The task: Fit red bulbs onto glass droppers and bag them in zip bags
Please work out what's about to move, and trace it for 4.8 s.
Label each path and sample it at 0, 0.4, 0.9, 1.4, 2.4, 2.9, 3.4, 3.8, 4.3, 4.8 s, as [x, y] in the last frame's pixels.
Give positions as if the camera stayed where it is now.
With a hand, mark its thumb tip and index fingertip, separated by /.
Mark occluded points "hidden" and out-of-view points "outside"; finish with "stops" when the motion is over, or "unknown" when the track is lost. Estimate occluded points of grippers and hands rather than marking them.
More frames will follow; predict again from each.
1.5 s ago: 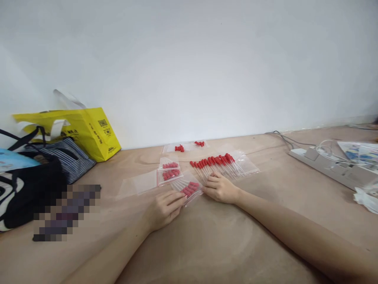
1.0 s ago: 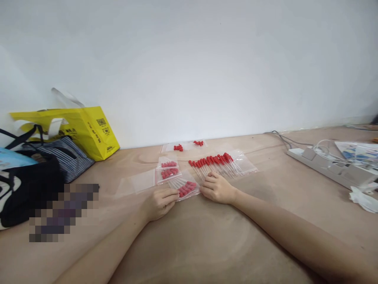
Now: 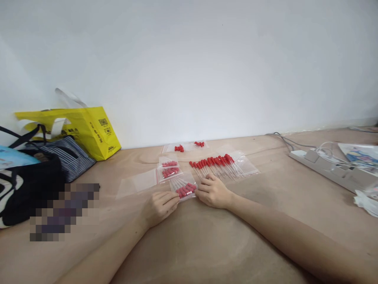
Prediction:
clear zip bag of red droppers: [184, 187] [180, 185] [185, 187] [189, 189] [176, 162] [180, 162] stops
clear zip bag: [139, 183] [139, 183] [139, 183] [139, 183] [139, 183] [144, 180] [175, 209] [190, 201] [194, 198] [194, 198]
glass dropper with red bulb: [193, 166] [193, 166] [193, 166] [193, 166] [193, 166] [193, 166] [193, 166] [192, 165] [211, 173] [221, 176]
left hand: [177, 201]/[181, 201] [177, 201]/[181, 201] [176, 202]/[180, 204] [177, 199]/[181, 191] [175, 160]/[173, 160] [145, 185]/[142, 176] [180, 220]/[176, 199] [192, 217]/[195, 194] [197, 217]/[200, 194] unknown
right hand: [196, 194]/[200, 196] [181, 199]/[186, 202] [202, 193]/[203, 197] [204, 197]/[203, 200] [207, 207]/[204, 205] [207, 207]/[205, 206] [201, 174]/[200, 175] [194, 169]/[194, 167] [208, 169]/[208, 166] [217, 176]/[223, 170]

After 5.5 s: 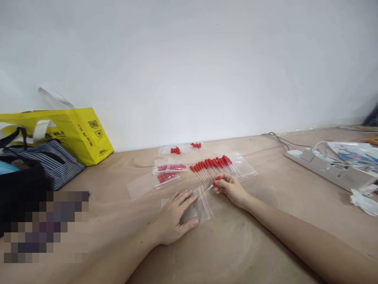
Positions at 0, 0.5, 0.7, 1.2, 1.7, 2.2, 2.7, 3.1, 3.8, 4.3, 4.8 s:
glass dropper with red bulb: [214, 183] [202, 202] [201, 203] [203, 200] [191, 206] stops
glass dropper with red bulb: [194, 171] [194, 171] [194, 171] [194, 171] [194, 171] [192, 168] [208, 173] [226, 178] [206, 200] [195, 206] [195, 206]
left hand: [196, 222]/[198, 197] [197, 217]/[198, 196] [198, 217]/[199, 196] [182, 223]/[185, 199] [184, 223]/[187, 198] [181, 219]/[185, 203] [181, 220]/[186, 205] [183, 219]/[188, 202] [181, 222]/[189, 202] stops
right hand: [214, 182]/[216, 180] [209, 202]/[204, 198] [207, 202]/[205, 200] [208, 200]/[207, 200] [200, 201]/[202, 202] [193, 168]/[194, 168] [192, 161]/[194, 164] [229, 164]/[229, 162] [211, 199]/[210, 199] [204, 203]/[209, 205] [194, 169]/[195, 166]

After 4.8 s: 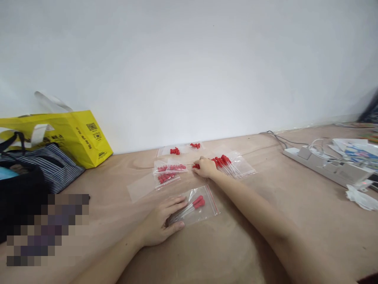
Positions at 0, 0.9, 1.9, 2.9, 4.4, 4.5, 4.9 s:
glass dropper with red bulb: [196, 166] [226, 182] [200, 208] [196, 206] stops
glass dropper with red bulb: hidden hidden hidden [207, 162] [203, 211] [202, 211] [198, 209]
right hand: [194, 169]/[194, 167] [229, 169]/[232, 173] [206, 206]/[208, 206] [207, 156]/[206, 157] [208, 205]/[212, 199] [208, 207]/[212, 199] [204, 209]/[210, 200]

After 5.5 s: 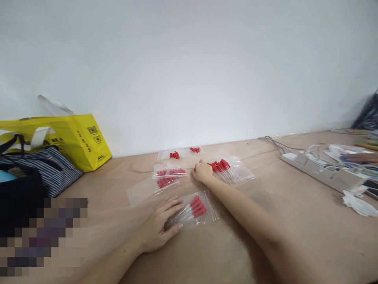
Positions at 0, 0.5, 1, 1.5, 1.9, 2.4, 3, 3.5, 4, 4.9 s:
clear zip bag: [194, 211] [194, 210] [194, 208] [193, 206] [193, 208] [191, 210] [201, 196] [199, 193] [197, 189] [195, 188]
glass dropper with red bulb: [196, 170] [218, 168] [221, 188] [208, 203] [205, 212] [189, 218] hidden hidden hidden hidden
left hand: [180, 226]/[186, 206] [182, 226]/[187, 204] [181, 221]/[187, 204] [182, 222]/[188, 204] [182, 222]/[187, 204] [183, 221]/[190, 204] [192, 213]/[196, 203] [194, 212]/[197, 203] [204, 205]/[204, 208] [201, 204]/[201, 207]
right hand: [194, 171]/[196, 170] [214, 159]/[213, 157] [224, 175]/[226, 180] [214, 204]/[212, 201] [213, 215]/[210, 209] [200, 221]/[210, 214] [214, 208]/[209, 207] [213, 202]/[213, 202] [210, 202]/[209, 203] [207, 203]/[209, 205]

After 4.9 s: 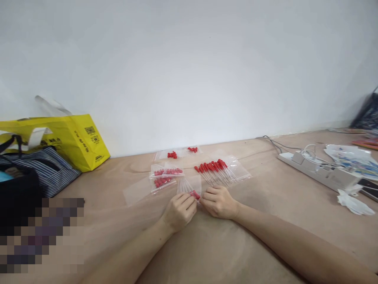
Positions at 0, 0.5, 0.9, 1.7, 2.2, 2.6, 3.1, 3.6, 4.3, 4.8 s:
clear zip bag: [190, 188] [187, 191] [187, 195] [183, 170] stops
clear zip bag: [139, 191] [139, 191] [139, 191] [139, 191] [137, 193] [162, 226] [187, 210] [187, 209] [188, 208] [188, 206]
glass dropper with red bulb: [198, 171] [198, 171] [198, 171] [198, 171] [198, 171] [198, 171] [196, 169] [215, 175] [215, 186] [208, 190]
left hand: [196, 203]/[196, 207] [179, 203]/[180, 205] [176, 196]/[172, 197] [178, 169]/[179, 168] [134, 202]/[135, 192] [139, 267]/[149, 238] [195, 231]/[193, 203] [194, 225]/[196, 200] unknown
right hand: [202, 202]/[205, 205] [203, 201]/[201, 204] [204, 200]/[202, 203] [207, 212]/[203, 207] [206, 210]/[203, 208] [205, 202]/[203, 202] [194, 168]/[195, 169] [216, 164]/[217, 165] [220, 174]/[222, 177] [212, 181]/[215, 183]

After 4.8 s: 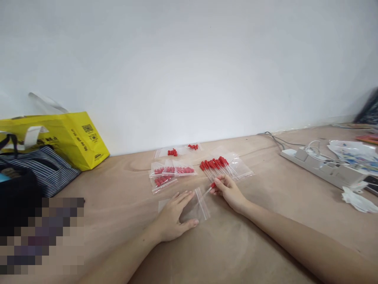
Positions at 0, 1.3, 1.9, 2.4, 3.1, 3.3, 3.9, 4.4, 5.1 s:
glass dropper with red bulb: [210, 189] [200, 206] [195, 205] stops
glass dropper with red bulb: hidden hidden [213, 163] [211, 163] [224, 162] [230, 177] [229, 181] [209, 199] [196, 204]
left hand: [197, 222]/[196, 193] [181, 221]/[185, 199] stops
right hand: [214, 179]/[217, 182] [207, 204]/[204, 187] [212, 163]/[211, 163] [207, 163]/[207, 163] [223, 153]/[224, 158] [235, 164]/[235, 170] [234, 169]/[233, 176] [215, 192]/[216, 192] [203, 199]/[204, 189]

